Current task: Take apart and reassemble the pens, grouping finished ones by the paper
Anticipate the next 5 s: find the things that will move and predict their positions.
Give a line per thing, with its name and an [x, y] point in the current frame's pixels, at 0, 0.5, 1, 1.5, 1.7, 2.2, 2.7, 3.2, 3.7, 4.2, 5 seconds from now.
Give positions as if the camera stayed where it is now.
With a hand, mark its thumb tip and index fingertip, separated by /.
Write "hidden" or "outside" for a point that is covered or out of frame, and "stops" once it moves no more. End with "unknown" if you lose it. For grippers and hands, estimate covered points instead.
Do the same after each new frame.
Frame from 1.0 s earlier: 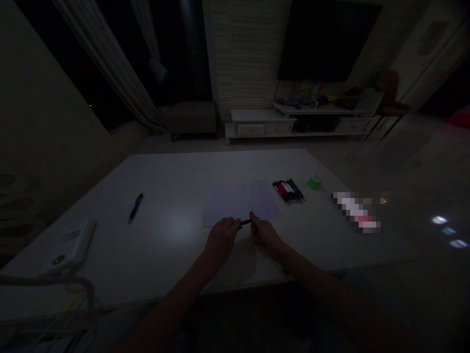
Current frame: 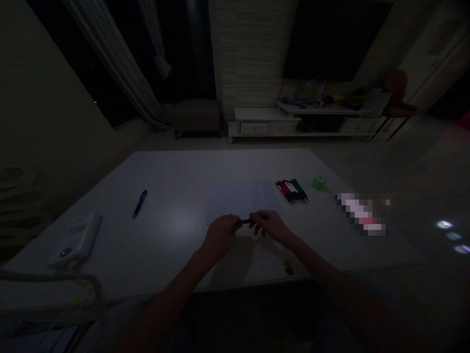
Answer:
red pen: [245, 222] [245, 221] [245, 222] [245, 221] [245, 220] [240, 216] [227, 216] [229, 217] [236, 223] [224, 226] [234, 232]
black grip section of red pen: hidden hidden hidden hidden hidden [251, 214] [263, 210] [251, 215] [249, 220] stops
thin ink refill of red pen: hidden hidden hidden hidden hidden hidden [239, 212] [241, 213] [245, 224] [235, 224] [245, 231]
left hand: [239, 226]/[241, 227] [239, 225]/[241, 226] [240, 225]/[241, 226] [240, 225]/[241, 227] [239, 226]/[241, 225] [237, 220]/[243, 214] [227, 218]/[230, 222] [229, 218]/[231, 221] [237, 227]/[237, 231] [224, 227]/[224, 232] [233, 234]/[233, 239]
right hand: [251, 217]/[251, 225] [251, 218]/[251, 223] [251, 220]/[251, 222] [253, 216]/[253, 224] [252, 220]/[252, 217] [256, 215]/[257, 212] [268, 213]/[269, 211] [255, 216]/[255, 214] [252, 226]/[251, 223] [257, 222]/[256, 221] [254, 234]/[253, 232]

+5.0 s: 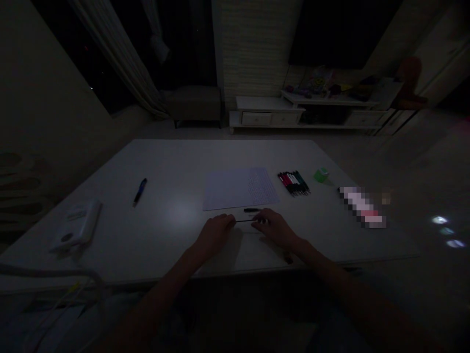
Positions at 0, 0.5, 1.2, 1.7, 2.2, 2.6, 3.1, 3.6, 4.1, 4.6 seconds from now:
red pen: [234, 222] [225, 219] [247, 225] [243, 222] [243, 222] [249, 223] [225, 215] [228, 216] [238, 214] [242, 215]
left hand: [233, 223]/[233, 228] [224, 222]/[225, 226] [244, 223]/[248, 217] unknown
right hand: [254, 224]/[253, 222] [263, 222]/[261, 222] [279, 206]/[277, 204] [321, 207]/[319, 206] [280, 208]/[279, 208] [256, 219]/[256, 217] [262, 216]/[261, 215] [260, 216]/[259, 217] [256, 215]/[254, 216] [254, 215]/[252, 214]

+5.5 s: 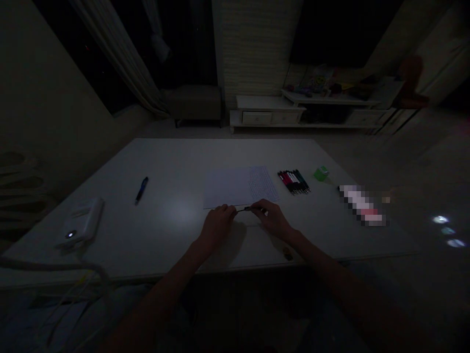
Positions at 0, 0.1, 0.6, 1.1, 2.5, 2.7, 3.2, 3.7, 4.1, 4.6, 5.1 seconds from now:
red pen: [235, 211] [236, 212] [244, 215] [237, 209] [246, 214] stops
left hand: [235, 214]/[234, 215] [235, 214]/[234, 215] [244, 220]/[245, 219] [236, 213]/[237, 215] [244, 219]/[245, 216] [243, 218]/[243, 216] [242, 216]/[242, 213] stops
right hand: [253, 211]/[250, 210] [252, 211]/[250, 210] [249, 217]/[245, 207] [255, 209]/[254, 207] [249, 212]/[250, 219] [250, 211]/[251, 220] [252, 209]/[256, 222] [254, 207]/[258, 219] [252, 208]/[256, 220] [252, 205]/[261, 220] [252, 205]/[257, 219]

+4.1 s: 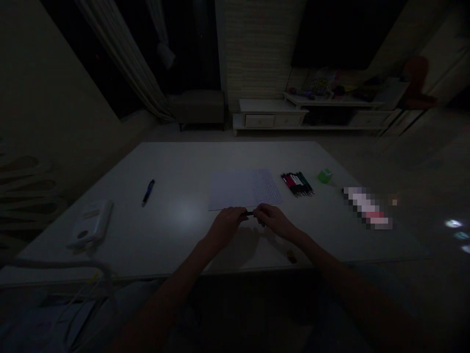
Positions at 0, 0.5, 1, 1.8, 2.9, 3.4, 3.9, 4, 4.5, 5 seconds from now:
red pen: [250, 213] [251, 214] [251, 213] [283, 196] [291, 199] [279, 195] [278, 199] [278, 199] [279, 199] [292, 185]
left hand: [247, 220]/[247, 216] [248, 219]/[248, 216] [249, 219]/[249, 215] [245, 218]/[248, 215] [244, 227]/[248, 219] stops
right hand: [256, 210]/[260, 222] [256, 207]/[265, 222] [255, 207]/[260, 221] [289, 182]/[284, 189] [295, 181]/[294, 192] [266, 192]/[267, 197] [265, 203]/[264, 207] [265, 203]/[264, 207] [265, 203]/[263, 207] [286, 191]/[286, 175]

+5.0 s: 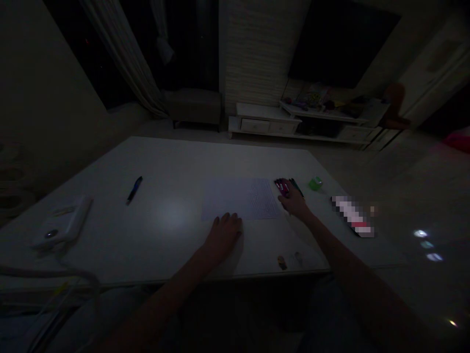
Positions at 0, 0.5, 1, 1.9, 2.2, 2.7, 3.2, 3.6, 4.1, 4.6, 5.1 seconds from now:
red pen: [285, 191] [302, 190] [303, 194] [296, 191] [296, 191] hidden hidden hidden hidden hidden hidden
blue pen: [134, 190] [134, 190] [134, 190] [134, 190] [133, 192] [244, 190] [242, 211] [247, 211] [242, 211] stops
left hand: [237, 232]/[242, 222] [235, 228]/[240, 218] [234, 229]/[239, 219] [170, 183]/[166, 180] [137, 196]/[133, 203] [242, 206]/[246, 214] [235, 213]/[237, 210] [241, 218]/[240, 216] [235, 214]/[235, 219] stops
right hand: [279, 196]/[280, 180] [304, 192]/[303, 188] [305, 195]/[299, 190] [300, 195]/[298, 191] [303, 194]/[301, 191] [251, 200]/[242, 206] [249, 210]/[251, 215] [253, 204]/[261, 217] [251, 205]/[252, 218] [248, 210]/[249, 218] [248, 211]/[249, 217]

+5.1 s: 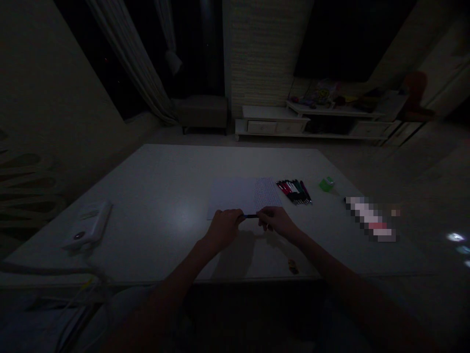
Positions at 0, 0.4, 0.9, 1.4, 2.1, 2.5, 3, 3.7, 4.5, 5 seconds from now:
blue pen: [250, 216] [249, 218] [250, 217] [247, 219] [228, 213] [230, 220] [236, 224] [242, 230] [248, 227] [240, 226]
black grip section of blue pen: hidden hidden hidden hidden [260, 208] [255, 219] stops
thin ink refill of blue pen: hidden hidden hidden hidden [238, 210] [240, 216] [246, 222] [249, 229] [258, 226] [256, 226]
left hand: [243, 218]/[243, 220] [240, 224]/[248, 220] [247, 221]/[247, 221] [246, 222]/[246, 223] [230, 214]/[231, 219] [230, 220]/[232, 225] [236, 224]/[236, 229] [243, 231]/[243, 235] [248, 234]/[257, 229] unknown
right hand: [256, 213]/[258, 219] [255, 217]/[257, 217] [255, 217]/[257, 215] [254, 216]/[255, 222] [266, 210]/[265, 206] [260, 220]/[258, 218] [257, 224]/[257, 224] [256, 230]/[255, 232] [268, 222]/[266, 221] [308, 213]/[305, 212]

